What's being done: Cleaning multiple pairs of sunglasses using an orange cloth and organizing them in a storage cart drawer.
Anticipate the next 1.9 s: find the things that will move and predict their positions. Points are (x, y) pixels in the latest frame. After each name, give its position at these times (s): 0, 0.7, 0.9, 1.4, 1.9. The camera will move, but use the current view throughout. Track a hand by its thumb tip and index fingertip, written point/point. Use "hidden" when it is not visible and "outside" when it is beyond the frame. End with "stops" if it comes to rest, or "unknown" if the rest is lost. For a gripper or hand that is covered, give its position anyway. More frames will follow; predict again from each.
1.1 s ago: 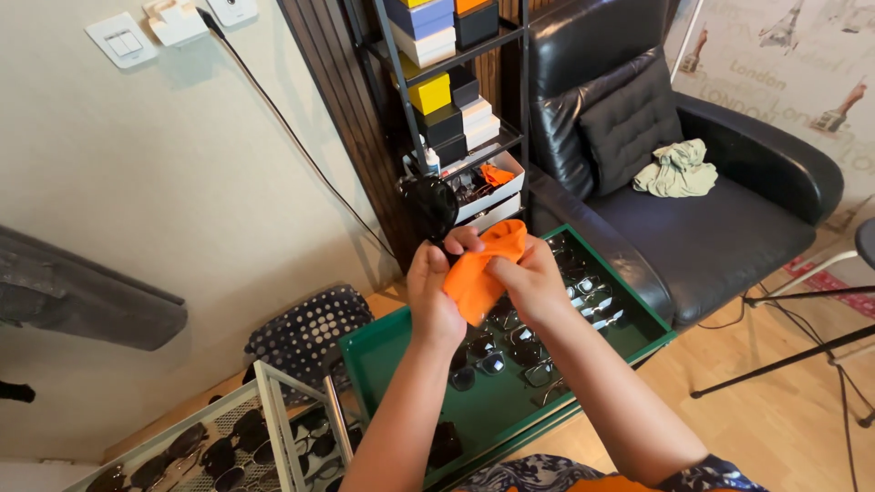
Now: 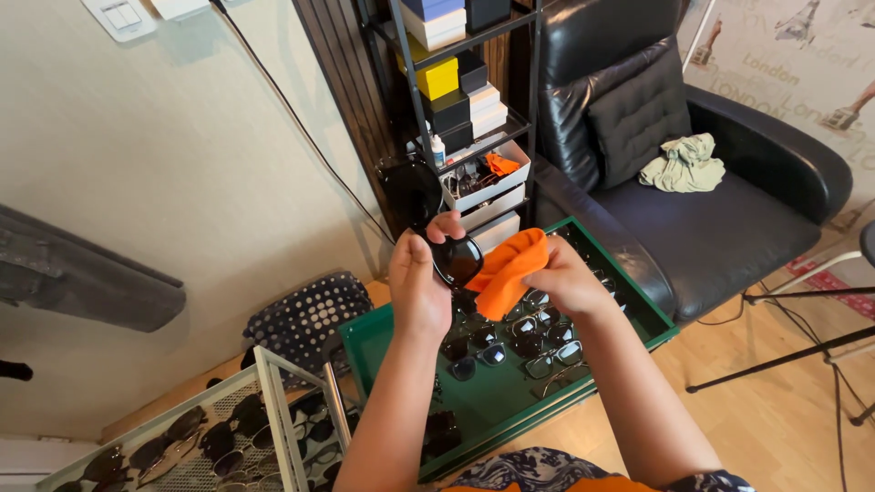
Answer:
orange cleaning cloth: (509, 271) (490, 258) (478, 260) (490, 279) (536, 235)
left hand: (414, 238)/(437, 245) (433, 241)/(452, 252) (416, 237)/(434, 248) (424, 240)/(444, 246) (416, 243)/(436, 249)
right hand: (526, 282)/(496, 265) (494, 264)/(483, 247) (485, 259)/(474, 248) (491, 297)/(481, 282) (535, 241)/(522, 232)

